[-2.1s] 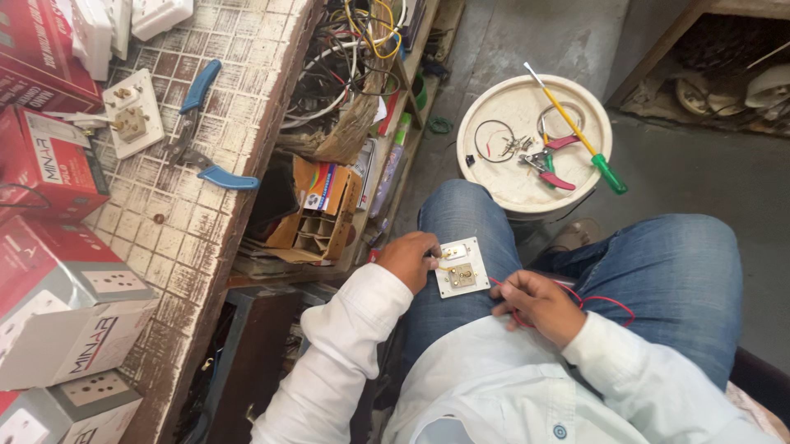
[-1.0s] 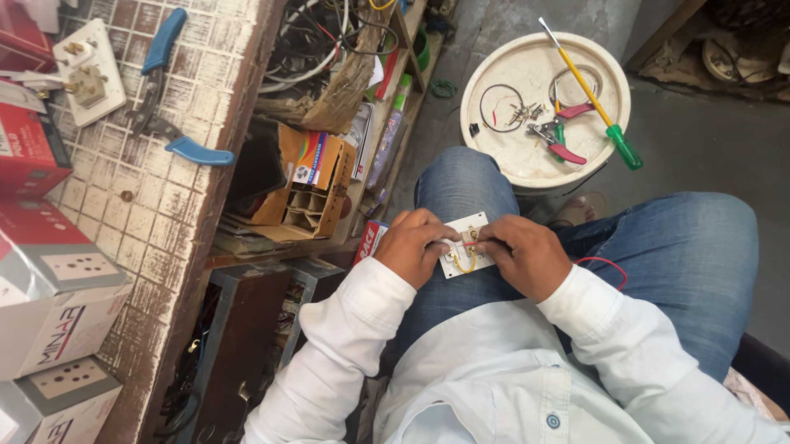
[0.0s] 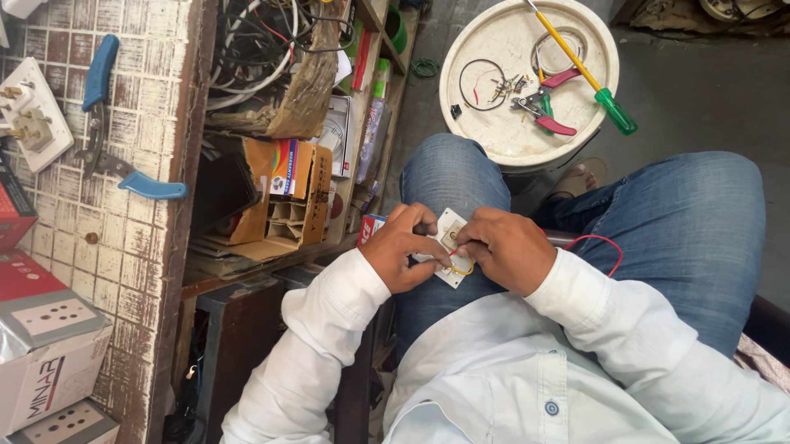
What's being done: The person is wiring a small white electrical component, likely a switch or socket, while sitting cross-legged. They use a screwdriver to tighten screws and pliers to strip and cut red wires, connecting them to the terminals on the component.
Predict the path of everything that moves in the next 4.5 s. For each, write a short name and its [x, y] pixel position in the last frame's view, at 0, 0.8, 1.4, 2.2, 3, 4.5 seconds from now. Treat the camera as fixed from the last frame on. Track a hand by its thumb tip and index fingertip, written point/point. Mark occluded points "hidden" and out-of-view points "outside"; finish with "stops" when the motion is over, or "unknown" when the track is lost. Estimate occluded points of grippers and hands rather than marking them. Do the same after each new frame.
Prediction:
white switch and socket plate: [453, 248] [454, 247] [453, 242] [448, 246] [436, 245] [448, 247]
long red wire: [592, 237] [598, 243] [587, 243] [601, 288] [576, 233] [583, 231]
long yellow screwdriver with green handle: [580, 65] [568, 60] [544, 56] [544, 61] [550, 72] [550, 72]
red-handled wire stripper pliers: [542, 104] [542, 104] [531, 98] [485, 125] stops
left hand: [436, 272]/[446, 265] [438, 268]/[438, 258] [442, 273]/[439, 254] [437, 273]/[432, 261] [442, 267]/[433, 233] [441, 275]/[442, 254]
right hand: [463, 254]/[461, 244] [598, 111]/[600, 98] [545, 114]/[554, 109] [533, 118]/[550, 112] [473, 245]/[468, 235] [467, 249]/[463, 241]

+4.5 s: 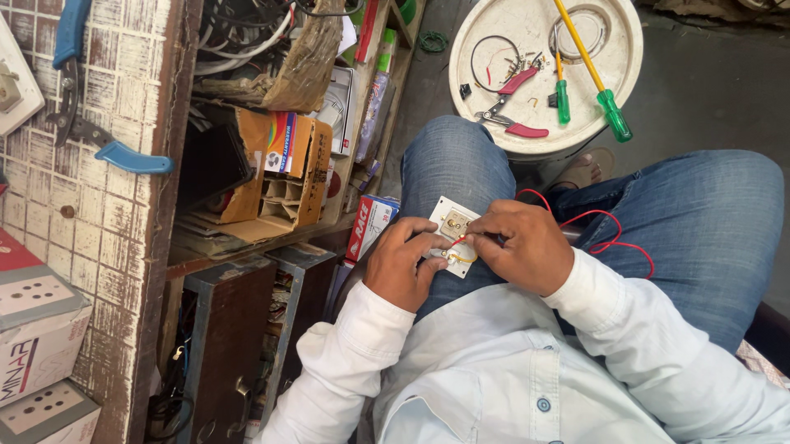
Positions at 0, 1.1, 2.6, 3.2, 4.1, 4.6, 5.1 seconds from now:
white switch and socket plate: [454, 237] [457, 249] [454, 248] [455, 243] [452, 204] [452, 214] [452, 215]
long red wire: [597, 232] [591, 228] [588, 231] [545, 236] [515, 249] [598, 244] [588, 232]
short yellow screwdriver with green handle: [560, 78] [560, 78] [560, 78] [553, 83] [540, 185] [471, 207] [440, 215]
left hand: [445, 265]/[447, 244] [452, 271]/[445, 259] [446, 272]/[446, 261] [445, 265]/[453, 254] [441, 219]/[447, 204] [448, 238]/[448, 223] [445, 237]/[453, 221]
right hand: [474, 241]/[471, 233] [475, 257]/[468, 250] [459, 261]/[462, 248] [548, 121]/[548, 104] [523, 212]/[525, 189] [483, 220]/[484, 207] [474, 222]/[462, 210]

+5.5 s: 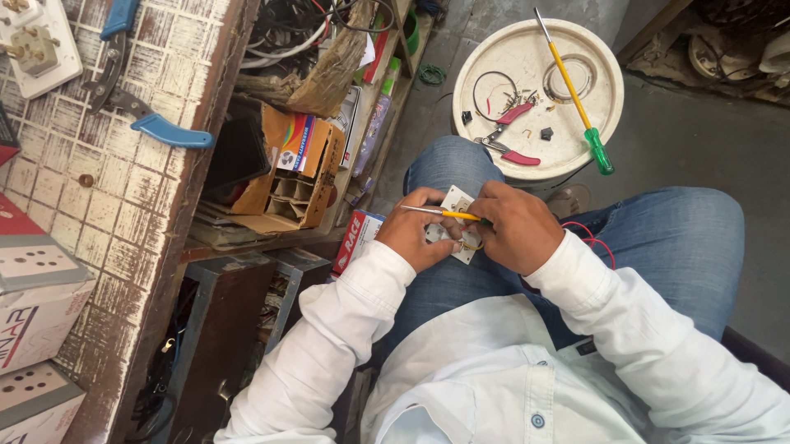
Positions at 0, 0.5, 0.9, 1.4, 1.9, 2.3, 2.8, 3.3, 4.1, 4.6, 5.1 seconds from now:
long red wire: [589, 239] [590, 237] [592, 235] [592, 237] [563, 246] [537, 242] [535, 240] [536, 239] [538, 231] [514, 253] [584, 242]
short yellow screwdriver with green handle: [457, 215] [458, 216] [460, 216] [466, 210] [547, 218] [503, 255] [488, 266] [487, 266] [485, 265] [556, 214] [519, 240]
left hand: [455, 248]/[455, 234] [454, 253]/[457, 220] [455, 249]/[454, 235] [455, 249]/[455, 237] [460, 249]/[464, 230] [463, 249]/[469, 235] [462, 248]/[469, 234] [462, 248]/[467, 236] [458, 248]/[462, 220] [445, 241]/[456, 212] [470, 253]/[476, 216]
right hand: [480, 229]/[470, 218] [475, 238]/[469, 223] [475, 235]/[469, 221] [474, 238]/[476, 219] [572, 243]/[574, 215] [560, 271]/[537, 247] [562, 288]/[520, 266] [560, 291]/[522, 267] [512, 276]/[529, 268] [532, 247]/[540, 228] [519, 269]/[521, 258]

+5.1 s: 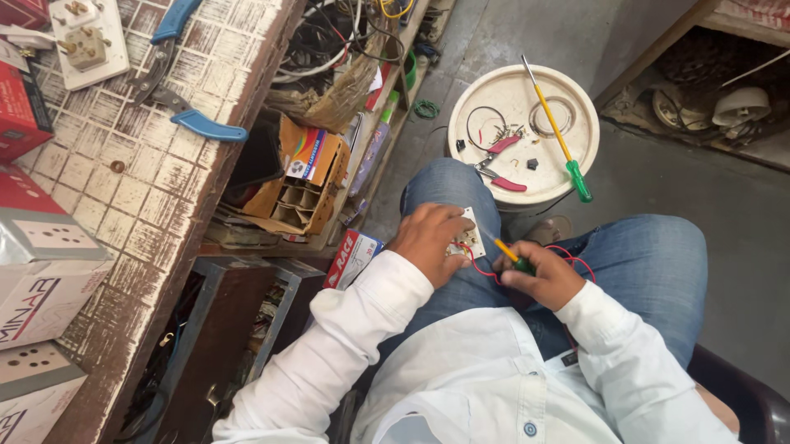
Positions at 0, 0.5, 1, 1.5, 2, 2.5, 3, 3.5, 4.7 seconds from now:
white switch and socket plate: [462, 237] [453, 251] [438, 266] [441, 263] [453, 274] [444, 263] [442, 260] [459, 260] [447, 261]
long red wire: [564, 257] [545, 262] [490, 301] [465, 247] [444, 237] [441, 242] [444, 232] [520, 271] [525, 259]
short yellow screwdriver with green handle: [507, 252] [525, 174] [506, 229] [493, 234] [469, 247] [485, 242] [478, 246] [538, 187] [535, 145]
left hand: [461, 264]/[468, 228] [457, 261]/[463, 235] [413, 197]/[423, 220] [398, 205]/[417, 215] [401, 234]/[421, 230] [382, 219]/[399, 219] [418, 222]/[378, 187] [471, 247]/[472, 246] [458, 224]/[448, 226]
right hand: [504, 283]/[506, 272] [514, 180]/[520, 173] [480, 246]/[474, 240] [472, 248]/[471, 241] [469, 261]/[472, 249] [471, 262]/[472, 253] [466, 263]/[472, 259] [515, 206]/[516, 207] [499, 156]/[506, 157]

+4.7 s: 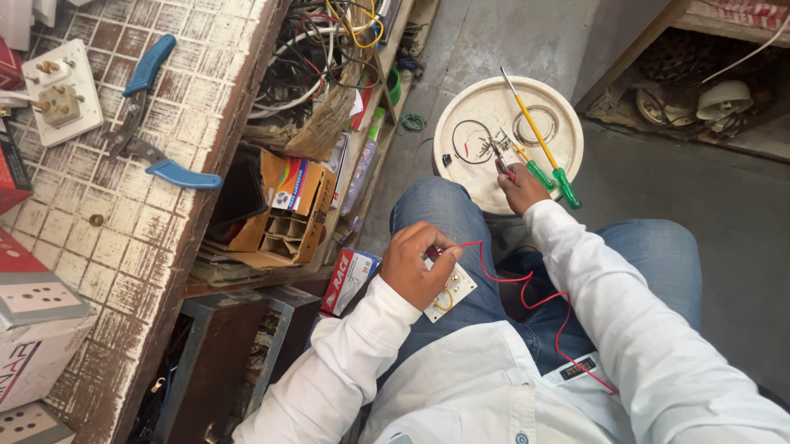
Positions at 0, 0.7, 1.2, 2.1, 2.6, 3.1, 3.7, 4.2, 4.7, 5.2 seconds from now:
white switch and socket plate: [446, 289] [439, 284] [444, 293] [446, 301] [451, 298] stops
long red wire: [525, 285] [517, 277] [494, 251] [534, 289] [505, 240] [567, 292] [552, 294] [534, 293] [494, 329] [534, 312]
red-handled wire stripper pliers: [505, 170] [510, 210] [478, 278] [485, 291] [490, 283] [489, 284] [484, 289] [504, 189] [522, 202] [522, 202]
left hand: [455, 251]/[446, 253] [436, 237]/[433, 237] [448, 257]/[444, 257] [451, 268]/[450, 269] [455, 259]/[454, 257] [460, 260]/[458, 260] [451, 258]/[428, 273] [437, 237]/[419, 260] [443, 240]/[447, 243] [454, 244]/[462, 234]
right hand: [498, 169]/[505, 169] [507, 248]/[490, 207] [486, 321]/[457, 263] [494, 331]/[467, 305] [497, 307]/[488, 251] [493, 304]/[488, 263] [475, 307]/[461, 273] [496, 203]/[513, 173] [448, 263]/[444, 262] [532, 223]/[528, 201]

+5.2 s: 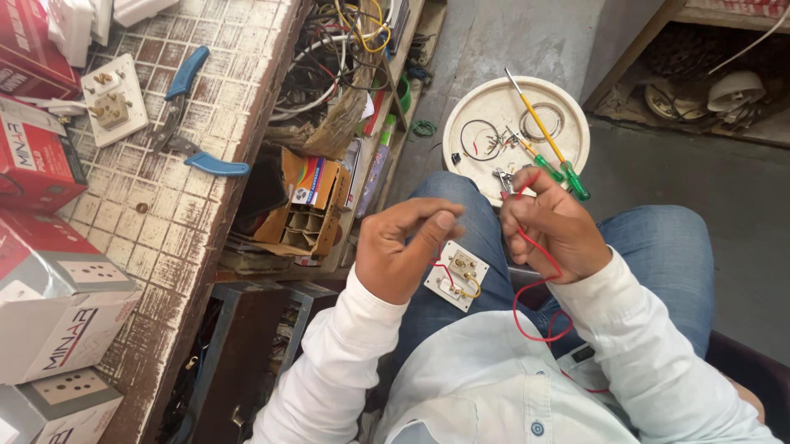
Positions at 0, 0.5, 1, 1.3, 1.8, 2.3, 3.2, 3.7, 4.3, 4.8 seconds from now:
white switch and socket plate: [457, 275] [457, 275] [457, 275] [457, 275] [457, 275] [457, 275] [459, 280] [464, 289] stops
long red wire: [531, 290] [529, 315] [545, 309] [485, 292] [472, 313] [458, 320] [507, 328] [501, 331] [505, 327] [498, 332]
left hand: [449, 221]/[457, 212] [477, 247]/[471, 228] [483, 252]/[471, 242] [470, 258]/[455, 245] [428, 318]/[419, 256] [424, 299]/[416, 287] [457, 309]/[435, 289] [453, 275]/[457, 262] [460, 274]/[463, 266] [454, 277]/[464, 269]
right hand: [524, 206]/[521, 187] [480, 243]/[458, 245] [476, 251]/[503, 247] [468, 261]/[472, 257] [448, 289]/[456, 276] [442, 295]/[442, 282] [489, 280]/[485, 274] [478, 278]/[477, 271] [480, 281]/[479, 272] [478, 282]/[485, 280]

